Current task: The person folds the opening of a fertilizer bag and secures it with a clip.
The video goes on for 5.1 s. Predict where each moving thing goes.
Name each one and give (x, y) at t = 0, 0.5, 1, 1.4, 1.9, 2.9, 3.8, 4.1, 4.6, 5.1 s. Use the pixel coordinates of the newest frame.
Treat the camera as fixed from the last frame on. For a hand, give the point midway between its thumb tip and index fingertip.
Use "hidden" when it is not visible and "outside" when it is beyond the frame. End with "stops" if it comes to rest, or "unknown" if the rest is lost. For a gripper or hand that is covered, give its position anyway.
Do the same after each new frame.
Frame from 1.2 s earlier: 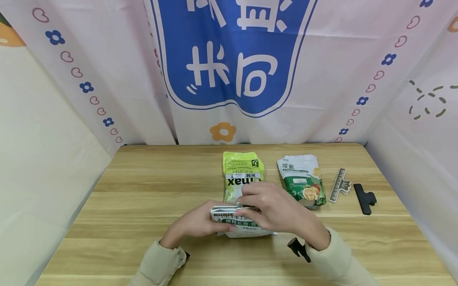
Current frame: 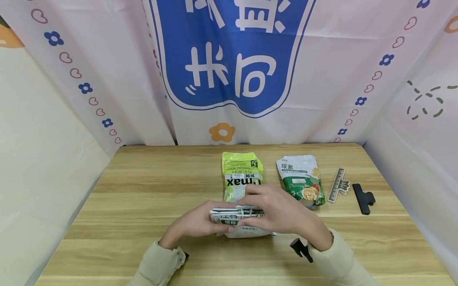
white fertilizer bag with green stripe: (243, 226) (245, 224) (247, 223) (248, 224) (248, 224) (247, 223) (246, 223) (243, 221) (241, 213) (233, 203)
metal clip with piano-key pattern: (243, 209) (245, 209) (246, 209) (246, 209) (245, 209) (245, 207) (243, 202) (240, 198) (236, 187) (229, 172)
left hand: (233, 221) (233, 220) (233, 220) (233, 220) (233, 221) (232, 219) (231, 217) (227, 212) (223, 203) (215, 193)
right hand: (230, 217) (243, 210) (256, 212) (255, 220) (253, 224) (252, 223) (251, 221) (248, 216) (248, 212) (241, 201)

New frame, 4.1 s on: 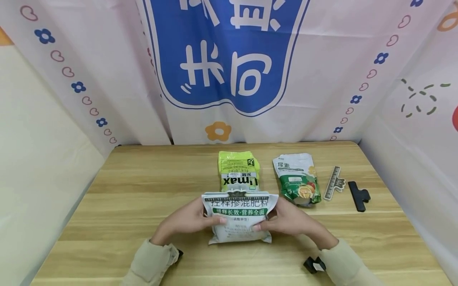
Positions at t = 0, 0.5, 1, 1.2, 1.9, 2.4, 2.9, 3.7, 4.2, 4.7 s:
white fertilizer bag with green stripe: (240, 220) (237, 212) (230, 202) (226, 199) (211, 190) (200, 186) (187, 181) (181, 182) stops
metal clip with piano-key pattern: (237, 197) (232, 186) (226, 172) (222, 168) (209, 158) (198, 156) (185, 154) (181, 157) stops
left hand: (223, 211) (219, 202) (211, 192) (207, 188) (191, 177) (180, 173) (167, 172) (159, 172) (156, 173) (159, 175)
right hand: (245, 215) (244, 211) (238, 200) (236, 196) (226, 177) (213, 177) (197, 171) (187, 174) stops

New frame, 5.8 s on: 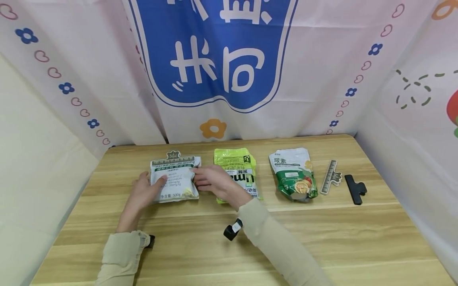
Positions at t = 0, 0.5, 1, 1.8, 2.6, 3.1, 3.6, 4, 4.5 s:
left hand: (151, 173) (166, 170) (184, 168) (203, 165) (210, 166) (215, 171) (217, 178) (216, 176) (215, 174)
right hand: (188, 170) (199, 170) (222, 166) (253, 159) (247, 168) (243, 170) stops

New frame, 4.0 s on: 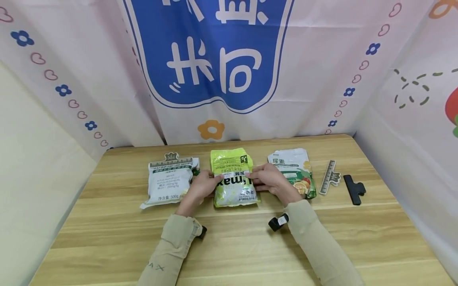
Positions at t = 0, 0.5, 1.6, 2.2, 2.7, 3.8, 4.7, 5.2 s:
yellow-green Umax fertilizer bag: (234, 178) (233, 178) (232, 182) (234, 194) (236, 204) (234, 209) stops
left hand: (215, 177) (214, 175) (213, 179) (217, 191) (220, 199) (220, 207) (218, 191) (203, 195)
right hand: (241, 173) (241, 173) (243, 175) (245, 186) (251, 192) (242, 193) (249, 197) (250, 194)

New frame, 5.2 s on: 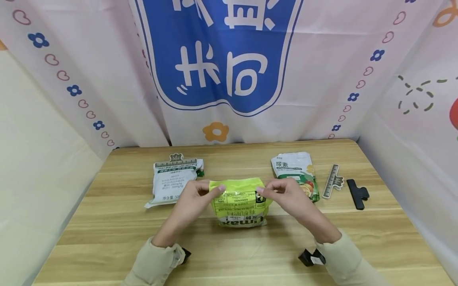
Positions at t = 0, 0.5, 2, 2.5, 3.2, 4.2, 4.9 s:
left hand: (208, 195) (216, 194) (233, 201) (231, 204) (233, 202) (228, 186) (222, 187)
right hand: (254, 195) (242, 192) (243, 201) (243, 203) (242, 198) (242, 197) (242, 186)

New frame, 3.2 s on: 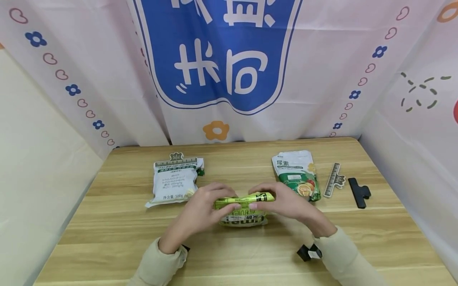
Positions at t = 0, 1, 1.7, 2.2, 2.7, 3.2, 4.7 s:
left hand: (233, 202) (228, 185) (222, 186) (227, 184) (229, 199) (228, 201) (224, 205)
right hand: (243, 198) (242, 197) (243, 185) (238, 198) (239, 196) (243, 199) (251, 201)

